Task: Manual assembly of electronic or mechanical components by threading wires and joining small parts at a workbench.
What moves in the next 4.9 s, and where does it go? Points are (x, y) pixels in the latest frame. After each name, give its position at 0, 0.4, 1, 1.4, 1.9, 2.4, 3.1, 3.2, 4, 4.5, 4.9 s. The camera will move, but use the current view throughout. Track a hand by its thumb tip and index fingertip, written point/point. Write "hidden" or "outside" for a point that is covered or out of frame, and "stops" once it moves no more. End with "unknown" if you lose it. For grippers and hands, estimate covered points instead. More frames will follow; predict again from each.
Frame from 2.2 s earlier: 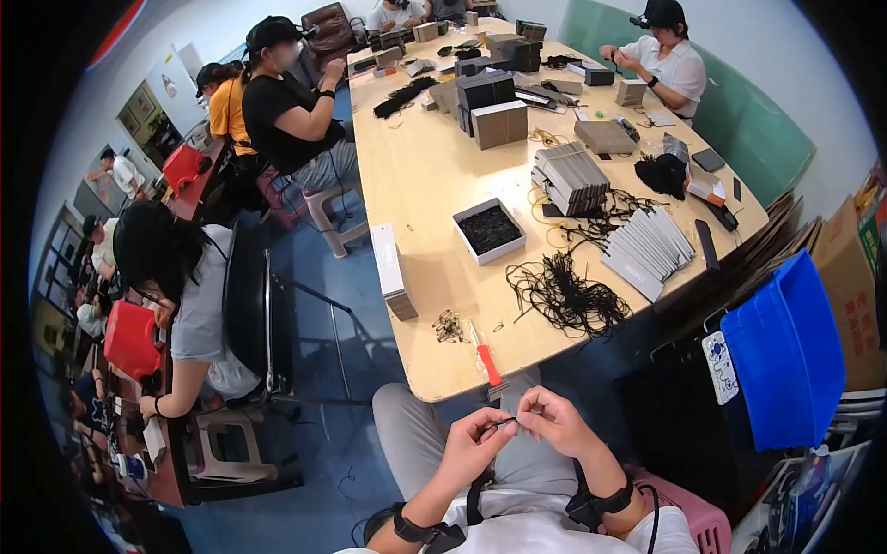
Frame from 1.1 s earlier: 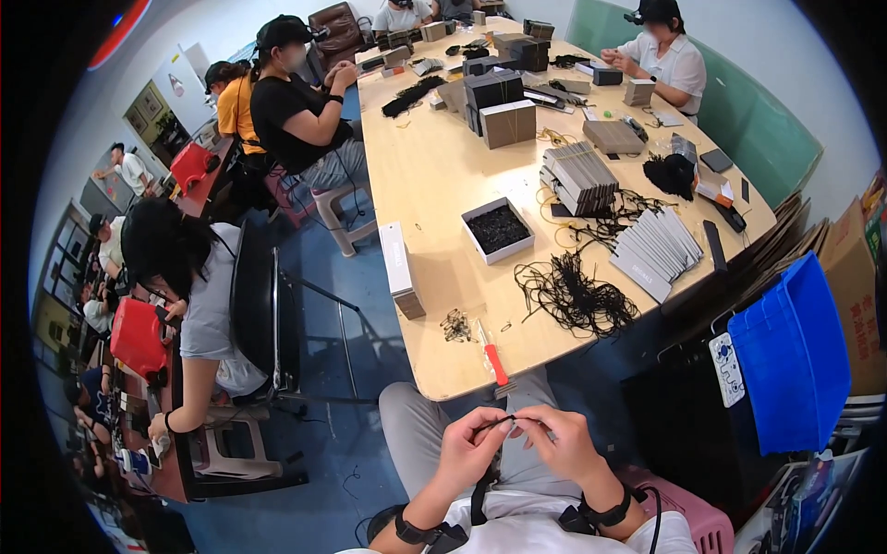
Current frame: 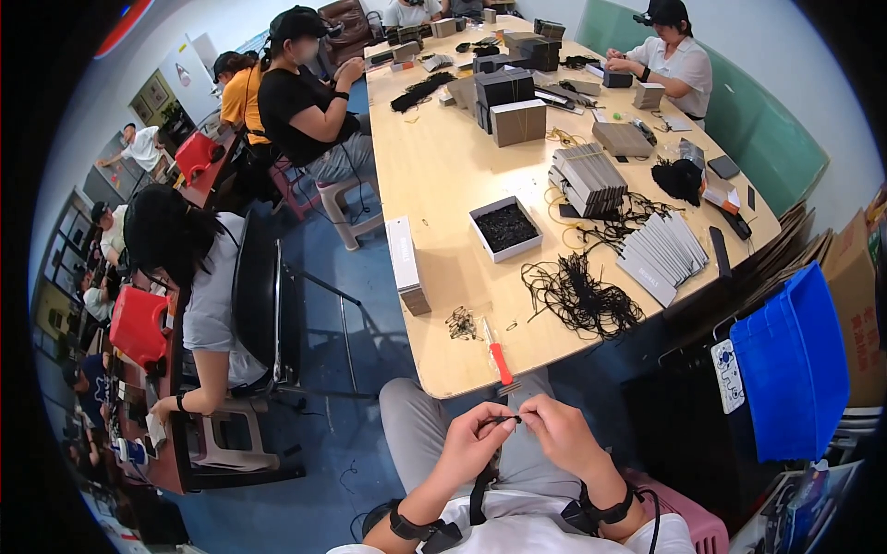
black cord loop: (509, 418) (507, 415) (510, 417) (512, 419) (515, 419) (525, 427) hidden hidden hidden (532, 407) (525, 401)
left hand: (512, 423)/(510, 417) (511, 418)/(514, 413) (513, 422)/(515, 416) (516, 423)/(517, 418) (517, 421)/(517, 419) (515, 426)/(519, 424) (494, 427)/(488, 428) (491, 423)/(485, 426) (489, 431)/(488, 438) (502, 417)/(497, 423) (497, 401)/(493, 397)
right hand: (524, 417)/(526, 413) (526, 420)/(523, 409) (535, 422)/(527, 411) (537, 424)/(531, 413) (535, 424)/(533, 414) (531, 432)/(530, 424) (543, 428)/(543, 423) (541, 429)/(541, 424) (552, 426)/(555, 423) (578, 394)/(576, 396) (543, 403)/(542, 403)

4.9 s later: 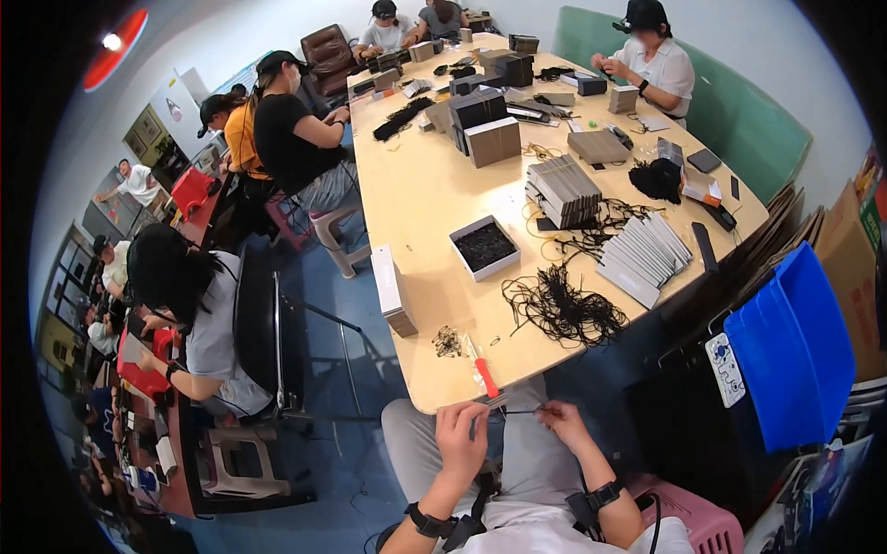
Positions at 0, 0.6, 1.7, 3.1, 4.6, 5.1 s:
black cord loop: (518, 411) (517, 415) (524, 428) (506, 370) hidden hidden
grey card tag: (496, 413) (514, 410) (503, 412) (556, 386) (519, 469) hidden
left hand: (487, 413)/(483, 409) (491, 415)/(491, 409) (502, 435)/(499, 434) (453, 382)/(441, 364) (492, 350)/(489, 341) (484, 352)/(478, 347)
right hand: (539, 413)/(538, 413) (533, 421)/(531, 421) (546, 429)/(540, 424) (566, 401)/(567, 390) (500, 477)/(500, 473) (523, 421)/(520, 412)

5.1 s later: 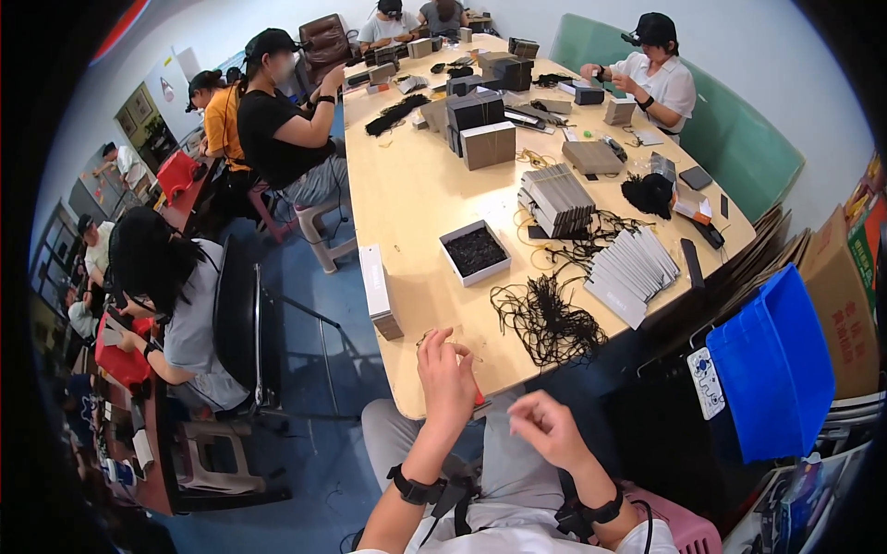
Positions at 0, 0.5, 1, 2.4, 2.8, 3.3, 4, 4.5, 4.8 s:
black cord loop: hidden (495, 391) (487, 396) (496, 411) (485, 428) (489, 431) (496, 446) stops
small black safety pin: hidden (469, 373) (481, 390) (492, 406) (477, 415) hidden hidden hidden hidden
left hand: (469, 359)/(463, 355) (478, 385)/(472, 379) (480, 393)/(472, 391) (492, 416)/(492, 413) (471, 417)/(472, 415) (489, 438)/(490, 433) (493, 439)/(494, 436) (494, 442)/(496, 444) (496, 443)/(496, 443)
right hand: (508, 430)/(505, 422) (501, 397)/(506, 384) (494, 398)/(498, 388) (501, 417)/(501, 415) (490, 450)/(491, 444) (496, 428)/(492, 417) (491, 444)/(504, 435) (501, 445)/(501, 437) (505, 445)/(506, 438)

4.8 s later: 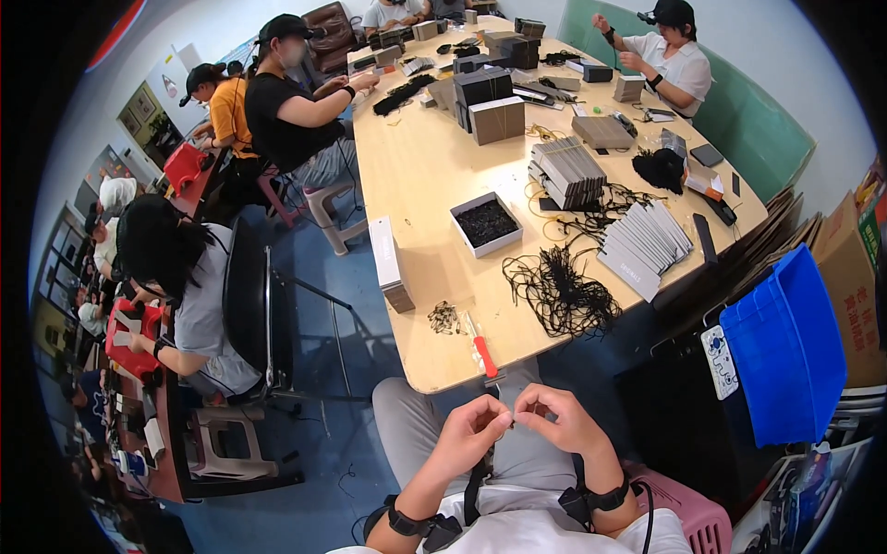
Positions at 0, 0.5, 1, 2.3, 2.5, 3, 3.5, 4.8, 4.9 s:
black cord loop: (511, 418) (504, 406) (507, 410) (492, 408) (494, 408) (494, 409) (494, 405) (502, 401) (503, 401)
left hand: (508, 417)/(509, 418) (489, 407)/(489, 409) (510, 418)/(507, 414) (496, 414)/(498, 408) (497, 414)/(498, 406) (501, 411)/(498, 406) (495, 406)/(492, 402) (496, 397)/(500, 404) (498, 398)/(503, 403)

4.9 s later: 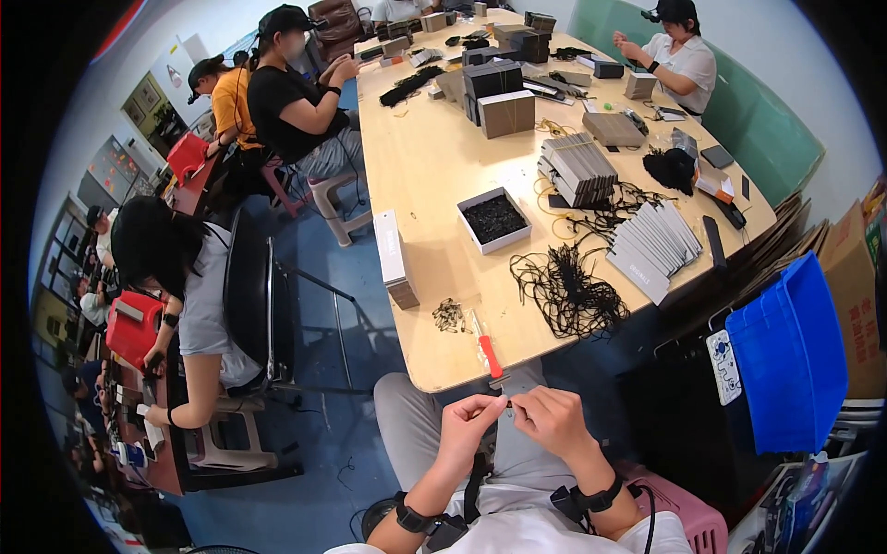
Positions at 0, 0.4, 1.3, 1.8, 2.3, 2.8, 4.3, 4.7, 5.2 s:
black cord loop: (507, 402) (506, 405) (505, 407) (511, 422) (512, 409) (515, 413) hidden hidden (476, 398)
left hand: (502, 399)/(507, 404) (498, 405)/(502, 405) (502, 406)/(508, 411) (491, 416)/(488, 408) (475, 408)/(469, 411) (474, 413)/(473, 422) (460, 452)/(464, 455) (418, 416)/(420, 427) (414, 380)/(424, 385)
right hand: (518, 407)/(520, 402) (520, 407)/(521, 404) (509, 415)/(511, 393) (524, 424)/(529, 419) (543, 414)/(549, 406) (546, 415)/(553, 406) (537, 429)/(543, 425) (498, 454)/(500, 449) (509, 422)/(511, 418)

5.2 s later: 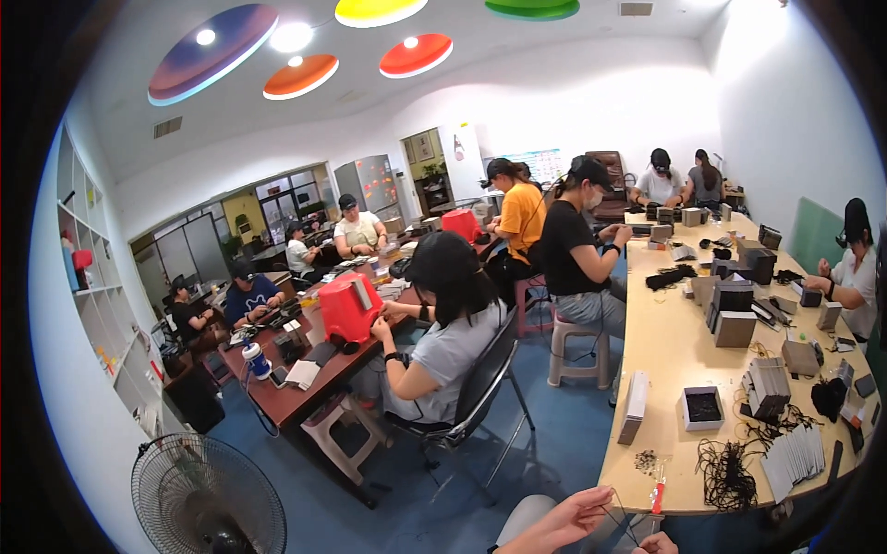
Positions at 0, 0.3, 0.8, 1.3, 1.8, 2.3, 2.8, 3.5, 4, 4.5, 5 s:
black cord loop: (631, 521) (630, 528) (626, 529) (645, 539) (647, 543) (645, 544) (645, 543) (642, 553) outside outside (611, 533)
left hand: (602, 487)/(606, 494) (614, 500)/(619, 507) (612, 494)/(618, 498) (628, 521)/(627, 523) (637, 527)/(642, 520) (633, 525)/(648, 516) (634, 526)/(641, 519) (637, 545)/(637, 541) (630, 547)/(629, 544) outside (616, 516)/(611, 511)
right hand: (635, 551)/(638, 549) (648, 550)/(649, 547) outside (677, 553)/outside outside outside outside outside outside outside/(649, 550) outside

